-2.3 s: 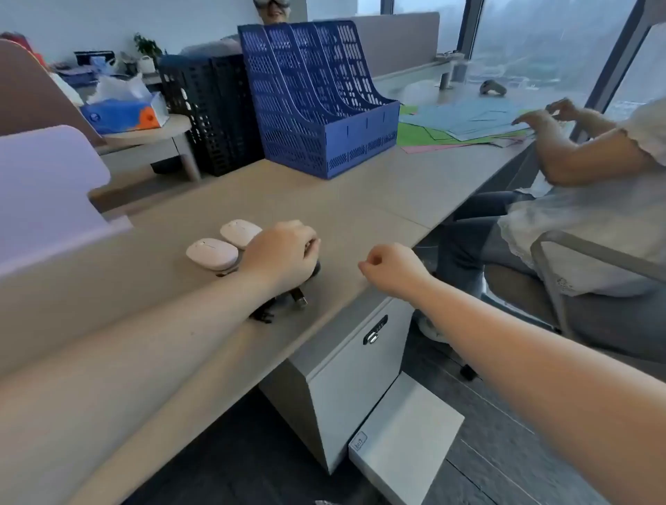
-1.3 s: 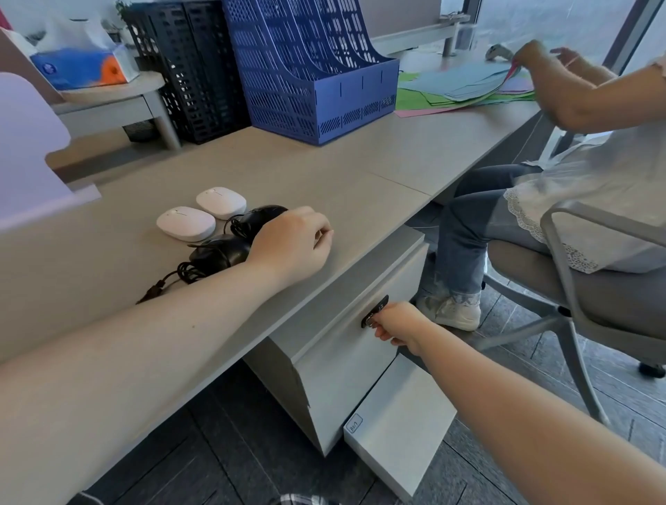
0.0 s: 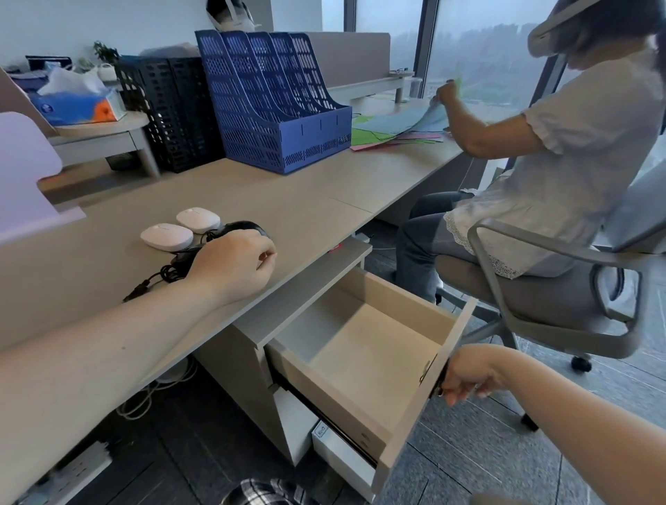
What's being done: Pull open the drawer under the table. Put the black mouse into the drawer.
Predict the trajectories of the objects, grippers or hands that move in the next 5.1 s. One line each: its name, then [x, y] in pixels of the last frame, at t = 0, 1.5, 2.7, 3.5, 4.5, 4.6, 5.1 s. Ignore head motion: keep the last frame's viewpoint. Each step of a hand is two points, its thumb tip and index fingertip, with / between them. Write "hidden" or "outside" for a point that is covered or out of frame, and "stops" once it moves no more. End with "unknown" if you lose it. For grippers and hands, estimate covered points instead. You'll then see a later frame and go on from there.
light wooden drawer with lock: [385, 373] [381, 357] stops
black wired mouse: [187, 262] [194, 252] [238, 221] [366, 259] [332, 338] [333, 344] [332, 348]
black wired mouse: [241, 230] [229, 230] [278, 186] [406, 225] [360, 306] [357, 309] [348, 317]
left hand: [270, 251]/[269, 259] [222, 256]/[188, 241] [262, 233]/[221, 197] [401, 277]/[352, 227] [353, 347]/[313, 311] [354, 353]/[310, 317] [354, 353]/[306, 316]
right hand: [452, 390]/[445, 398] [229, 242]/[234, 219] [273, 199]/[289, 173] [408, 239]/[416, 212] [355, 309]/[365, 286] [354, 312]/[360, 287] [348, 332]/[350, 300]

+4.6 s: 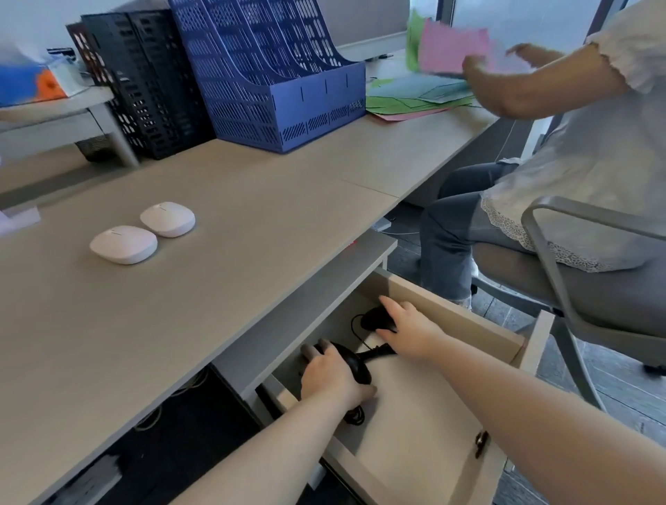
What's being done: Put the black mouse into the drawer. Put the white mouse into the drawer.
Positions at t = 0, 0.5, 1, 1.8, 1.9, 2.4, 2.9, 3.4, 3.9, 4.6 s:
black wired mouse: [351, 364] [350, 366] [356, 367] [330, 369] stops
black wired mouse: [380, 320] [369, 328] [375, 328] [382, 332] stops
white wireless mouse: [124, 245] [124, 245] [124, 245] [124, 245] [124, 245] [129, 239] [141, 234] [203, 249] [354, 365] [401, 393]
white wireless mouse: [168, 219] [168, 219] [168, 219] [168, 219] [168, 219] [163, 217] [191, 217] [327, 216] [414, 335] [436, 383]
left hand: [377, 386]/[319, 335] [378, 384]/[314, 334] [376, 379]/[316, 339] [293, 261]/[278, 268] [230, 241]/[211, 240] [174, 242]/[128, 237] [175, 237]/[123, 225] [250, 258]/[165, 219] [395, 368]/[320, 317] [438, 421]/[373, 367]
right hand: [376, 328]/[382, 293] [368, 353]/[370, 310] [366, 343]/[379, 312] [334, 227]/[350, 242] [285, 208]/[302, 212] [155, 217]/[178, 188] [179, 225]/[200, 196] [305, 237]/[328, 195] [402, 354]/[402, 308] [435, 404]/[427, 364]

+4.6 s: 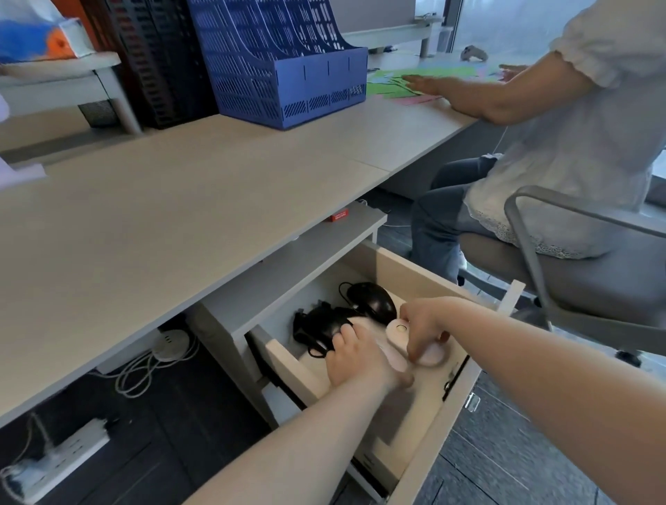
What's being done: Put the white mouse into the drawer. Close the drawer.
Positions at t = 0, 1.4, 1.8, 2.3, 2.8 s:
light wooden drawer with lock: [401, 380] [401, 380] [401, 374] [348, 327] [315, 290]
white wireless mouse: [381, 347] [385, 378] [385, 378] [385, 378] hidden
left hand: [413, 375]/[358, 328] [363, 313]/[355, 311] [330, 280]/[319, 281] [229, 202]/[215, 208] [192, 205]/[175, 223]
right hand: [412, 361]/[408, 330] [440, 298]/[439, 296] [478, 314]/[485, 310] [407, 274]/[405, 276] [356, 251]/[352, 252]

